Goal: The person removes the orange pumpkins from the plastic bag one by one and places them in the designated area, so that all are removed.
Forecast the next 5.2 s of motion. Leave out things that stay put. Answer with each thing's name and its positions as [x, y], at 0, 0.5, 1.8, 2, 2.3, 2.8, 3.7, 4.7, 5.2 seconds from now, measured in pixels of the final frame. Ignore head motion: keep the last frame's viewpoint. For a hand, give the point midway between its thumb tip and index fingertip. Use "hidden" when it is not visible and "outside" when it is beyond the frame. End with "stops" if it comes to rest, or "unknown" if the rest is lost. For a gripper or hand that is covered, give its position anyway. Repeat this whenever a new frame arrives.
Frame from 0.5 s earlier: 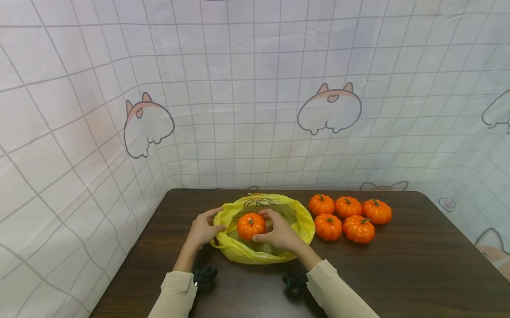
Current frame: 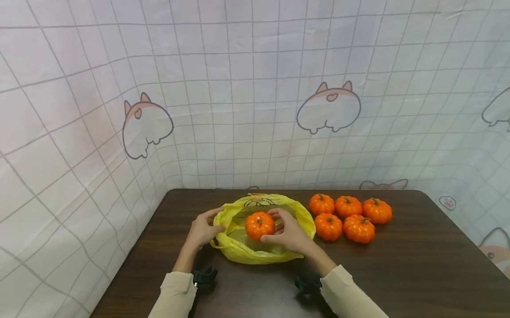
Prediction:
small orange pumpkin: [260, 226] [267, 224] [302, 215] [311, 212] [323, 210] [340, 206] [366, 202] [384, 211] [388, 217]
right hand: [263, 223] [270, 220] [303, 213] [312, 209] [324, 207] [341, 204] [366, 199] [383, 208] [386, 215]

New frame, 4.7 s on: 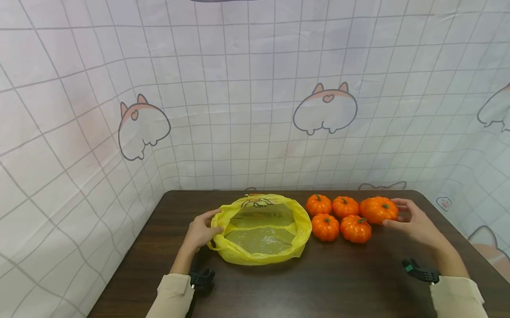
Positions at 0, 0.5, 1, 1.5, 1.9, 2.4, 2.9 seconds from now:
small orange pumpkin: [381, 211] [385, 218] [387, 225] [387, 229] stops
right hand: [380, 208] [383, 215] [385, 221] [385, 225] stops

